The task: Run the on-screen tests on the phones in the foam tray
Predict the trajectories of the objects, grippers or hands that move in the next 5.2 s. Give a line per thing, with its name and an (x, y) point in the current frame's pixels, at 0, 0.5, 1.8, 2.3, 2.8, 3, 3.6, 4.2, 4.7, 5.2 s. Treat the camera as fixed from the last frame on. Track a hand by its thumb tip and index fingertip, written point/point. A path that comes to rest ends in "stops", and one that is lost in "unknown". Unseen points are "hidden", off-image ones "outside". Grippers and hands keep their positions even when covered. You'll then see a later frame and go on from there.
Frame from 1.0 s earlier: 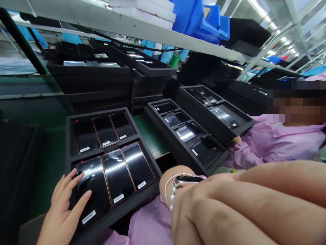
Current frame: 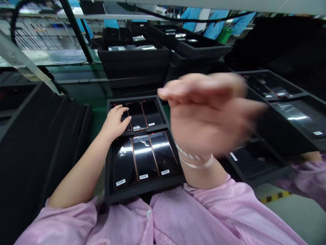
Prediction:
blue pen: hidden hidden (228, 195) outside outside outside (292, 174) (282, 176) (250, 128) (246, 134)
blue pen cap: hidden hidden (212, 205) (288, 158) (255, 137) (249, 133) (248, 124) (246, 126) (206, 107) (206, 110)
left hand: (130, 117)/(128, 109) (126, 103)/(125, 100) (212, 202)/(230, 195) (311, 172)/(297, 169) (254, 135)/(243, 135) (254, 134)/(246, 135) (259, 127)/(249, 129) (256, 129)/(248, 130) (209, 108)/(206, 109) (207, 111)/(204, 113)
right hand: (159, 102)/(151, 97) (143, 112)/(150, 104) (253, 198)/(231, 183) unknown

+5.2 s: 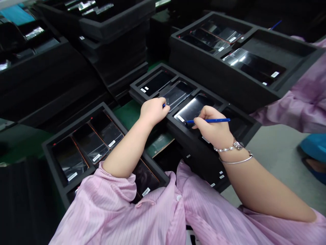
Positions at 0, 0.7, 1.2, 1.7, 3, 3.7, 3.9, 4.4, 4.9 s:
blue pen: (209, 120) (186, 103) (185, 102) (166, 87) (141, 98) outside outside outside (71, 199)
blue pen cap: (164, 105) (145, 98) (148, 97) hidden (99, 115) outside outside outside hidden
left hand: (165, 107)/(163, 110) (150, 95)/(149, 99) (151, 98)/(152, 100) unknown
right hand: (196, 121)/(202, 122) (174, 105)/(179, 104) (173, 106)/(177, 106) (156, 92)/(158, 89) (134, 88)/(138, 93) unknown

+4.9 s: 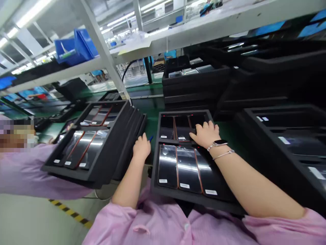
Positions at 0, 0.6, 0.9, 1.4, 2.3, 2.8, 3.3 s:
left hand: (150, 140)/(146, 132) (174, 122)/(174, 116) (186, 123)/(189, 118) (196, 127)/(191, 124) (180, 160)/(180, 146) (178, 156)/(178, 147) (202, 166)/(200, 147)
right hand: (192, 132)/(198, 126) (195, 130)/(204, 122) (195, 130)/(204, 122) (196, 129)/(201, 124) (204, 180)/(214, 164) (208, 182)/(216, 167) (190, 131)/(192, 126)

